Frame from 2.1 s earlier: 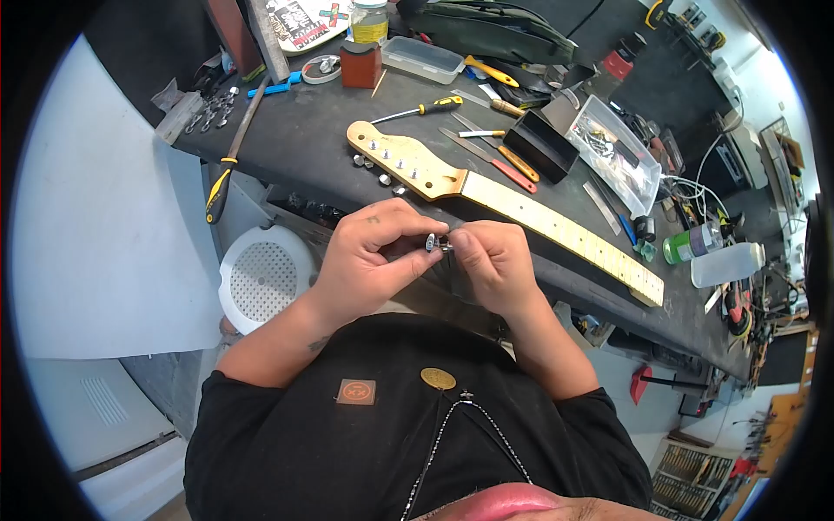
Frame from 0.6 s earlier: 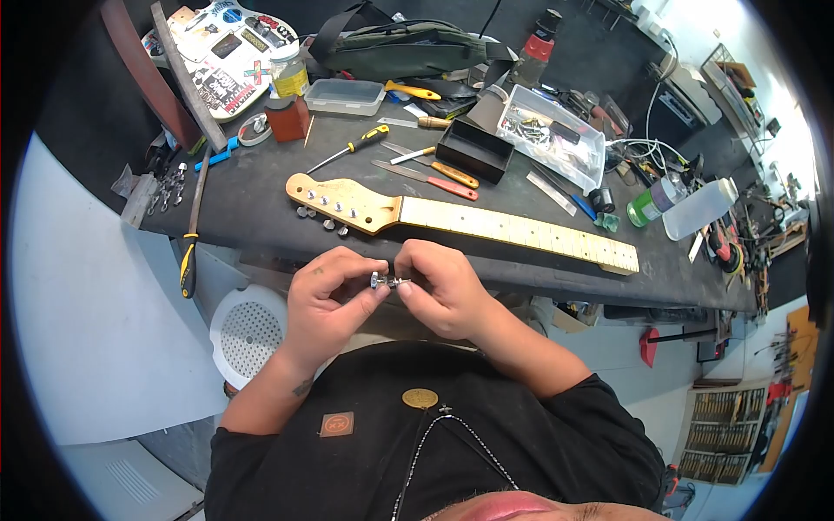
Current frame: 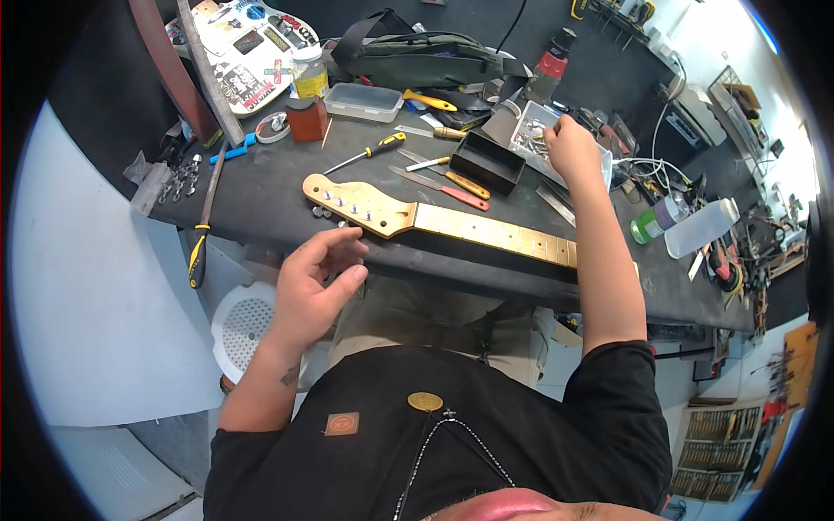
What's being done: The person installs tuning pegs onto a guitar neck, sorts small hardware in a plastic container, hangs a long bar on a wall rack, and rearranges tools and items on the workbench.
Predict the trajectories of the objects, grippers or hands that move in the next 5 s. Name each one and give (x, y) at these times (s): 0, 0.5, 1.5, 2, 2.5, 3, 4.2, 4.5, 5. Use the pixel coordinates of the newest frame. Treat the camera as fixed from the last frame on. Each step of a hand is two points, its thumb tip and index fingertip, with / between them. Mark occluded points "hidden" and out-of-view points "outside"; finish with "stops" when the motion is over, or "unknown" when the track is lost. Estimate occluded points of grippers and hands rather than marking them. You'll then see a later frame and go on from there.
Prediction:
maple guitar neck: (474, 229) (468, 227) (474, 207) (472, 209) (466, 204) stops
chrome tuning peg: (327, 212) (327, 212) (326, 197) stops
left hand: (361, 273)/(359, 232) (285, 215)/(285, 201) (315, 197)/(329, 182) (321, 201)/(325, 188) (321, 202)/(325, 196) stops
right hand: (549, 128)/(559, 133) (431, 241)/(434, 202) (445, 227)/(448, 189) (399, 198)/(405, 165) (331, 181)/(344, 174) (338, 180)/(344, 171) (341, 187)/(343, 173) (340, 178)/(352, 167) (334, 194)/(336, 182)

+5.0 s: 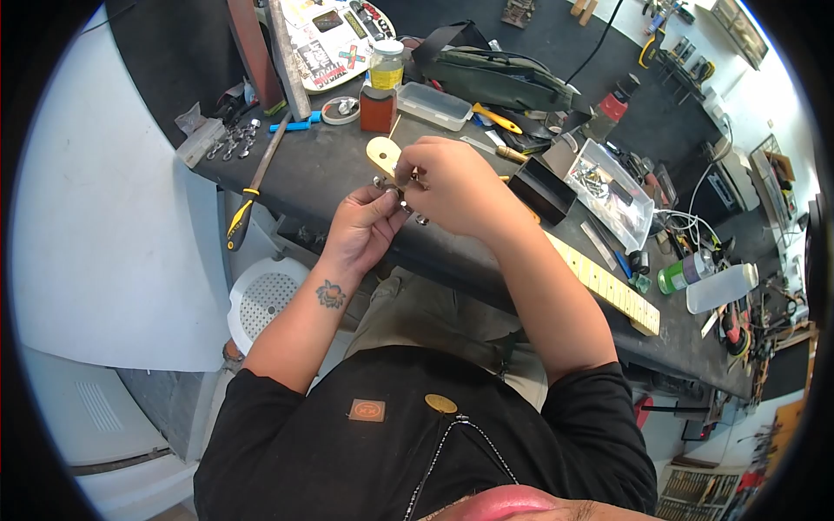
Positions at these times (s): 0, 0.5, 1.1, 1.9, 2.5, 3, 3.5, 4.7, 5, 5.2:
maple guitar neck: (526, 228) (527, 229) (526, 235) (524, 253) stops
chrome tuning peg: (391, 189) (392, 188) (391, 193) (396, 207) (437, 267) (444, 273) (446, 283) (457, 288) stops
left hand: (386, 194)/(392, 190) (388, 192)/(394, 190) (389, 193)/(396, 178) (377, 206)/(384, 205) (425, 269)/(431, 258) (433, 276)/(440, 263) (441, 299)/(441, 276) (450, 307)/(452, 282) (452, 309)/(454, 284) (451, 311)/(454, 289)
right hand: (409, 189)/(412, 178) (418, 183)/(426, 173) (472, 287)/(469, 279) (490, 266)/(493, 256) (481, 270)/(484, 256) (471, 278)/(474, 265) (460, 284)/(468, 283) (465, 281)/(478, 290) (471, 284)/(479, 290) (470, 296)/(477, 291)

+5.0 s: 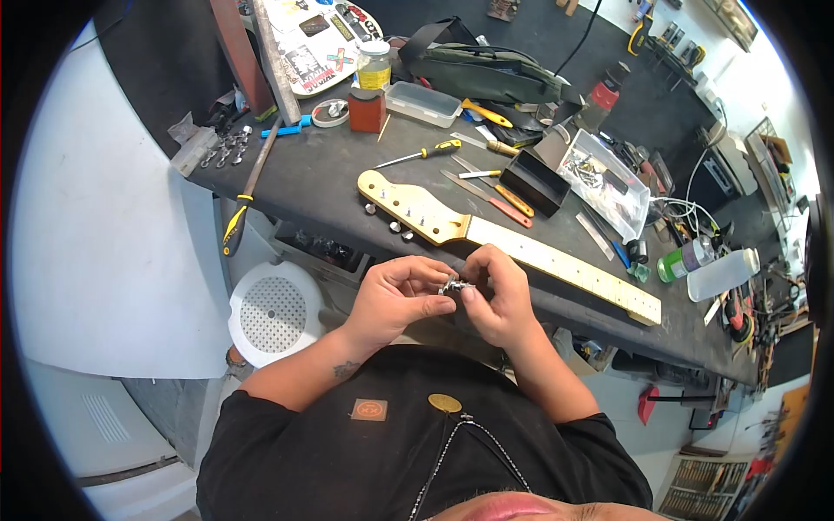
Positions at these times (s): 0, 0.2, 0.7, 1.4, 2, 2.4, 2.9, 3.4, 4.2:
maple guitar neck: (516, 245) (516, 245) (516, 245) (516, 245) (516, 245) (518, 245) (533, 258) stops
chrome tuning peg: (451, 285) (448, 288) (453, 287) (449, 286) (598, 180) hidden hidden hidden hidden
chrome tuning peg: (370, 208) (370, 208) (370, 208) (370, 208) (370, 208) (370, 208) (362, 216) (355, 226) hidden
left hand: (445, 305)/(445, 280) (445, 307)/(446, 285) (446, 306)/(446, 282) (448, 312)/(449, 284) (445, 305)/(450, 289) (387, 236)/(388, 224) (371, 214)/(374, 199) (378, 223)/(378, 206) (380, 221)/(382, 207)
right hand: (463, 279)/(472, 285) (464, 291)/(471, 286) (466, 275)/(474, 284) (462, 282)/(468, 284) (595, 177)/(608, 175) (491, 256)/(495, 225) (492, 255)/(494, 222) (384, 221)/(383, 213) (384, 219)/(384, 211)

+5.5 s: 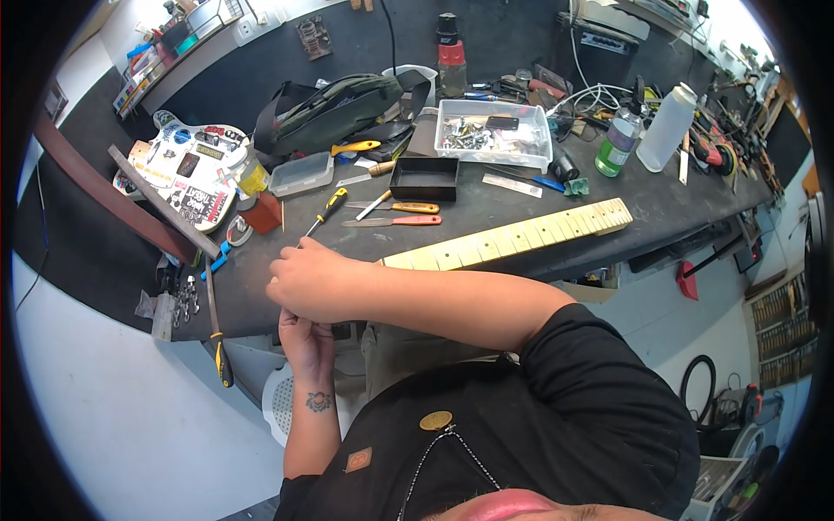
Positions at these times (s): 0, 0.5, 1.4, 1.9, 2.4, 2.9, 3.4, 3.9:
chrome tuning peg: hidden hidden (291, 308) (282, 293) (257, 306) (324, 313) (372, 320) (378, 320)
left hand: (308, 303)/(301, 287) (306, 303)/(301, 289) (306, 302)/(302, 289) (290, 286)/(286, 271) (259, 310)/(261, 300) (329, 314)/(330, 299) (380, 322)/(383, 305) (384, 321)/(385, 305)
right hand: (301, 301)/(298, 294) (304, 300)/(303, 292) (301, 292)/(299, 284) (406, 338)/(395, 332) (400, 328)/(394, 322) (399, 295)/(395, 285) (395, 318)/(393, 308) (393, 313)/(402, 309)

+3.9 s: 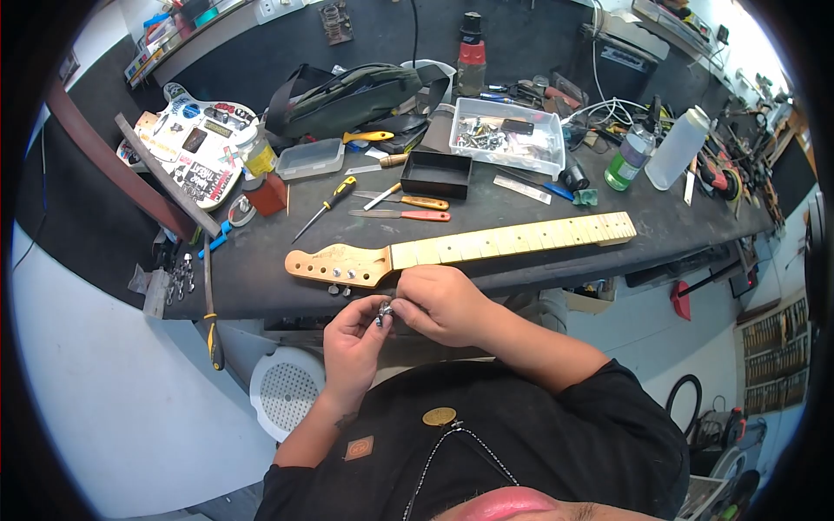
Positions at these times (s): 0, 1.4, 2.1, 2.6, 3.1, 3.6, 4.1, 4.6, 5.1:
maple guitar neck: (456, 247) (456, 247) (456, 247) (456, 247) (456, 247) (456, 247) (449, 230) (452, 238) (452, 241)
chrome tuning peg: (383, 313) (392, 313) (393, 316) (393, 314) (397, 299) hidden hidden hidden hidden
left hand: (389, 314)/(390, 299) (393, 320)/(393, 299) (395, 321)/(396, 302) (396, 318)/(396, 301) (401, 316)/(398, 292) (404, 334)/(407, 314) (326, 294)/(330, 279) (332, 278)/(330, 261) (333, 281)/(330, 262)
right hand: (399, 307)/(407, 303) (401, 311)/(418, 309) (402, 315)/(417, 308) (406, 302)/(421, 308) (410, 280)/(424, 284) (437, 207)/(443, 184) (419, 264)/(405, 226) (341, 270)/(341, 250) (322, 284)/(323, 276)

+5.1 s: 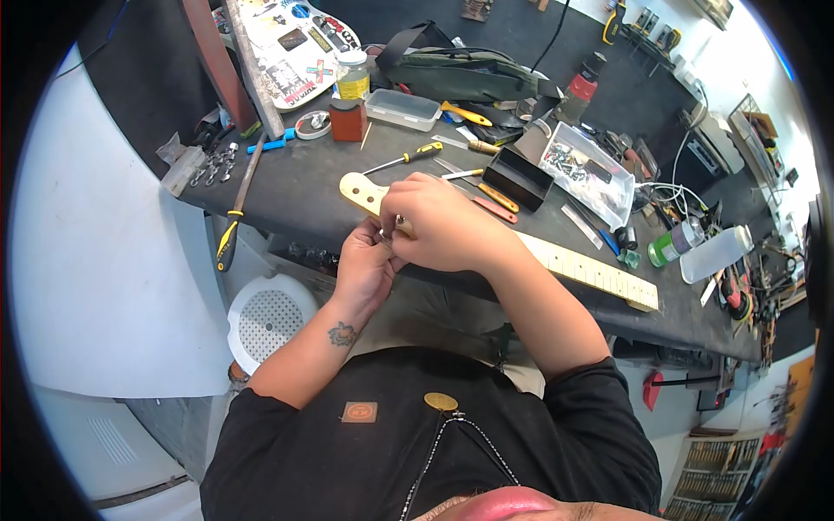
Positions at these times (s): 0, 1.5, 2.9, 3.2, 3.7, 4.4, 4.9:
right hand: (397, 229)/(400, 221) (400, 214)/(404, 207) (406, 231)/(403, 221) (408, 221)/(419, 217) (407, 229)/(402, 217) (406, 231)/(405, 221) (403, 225)/(404, 214)

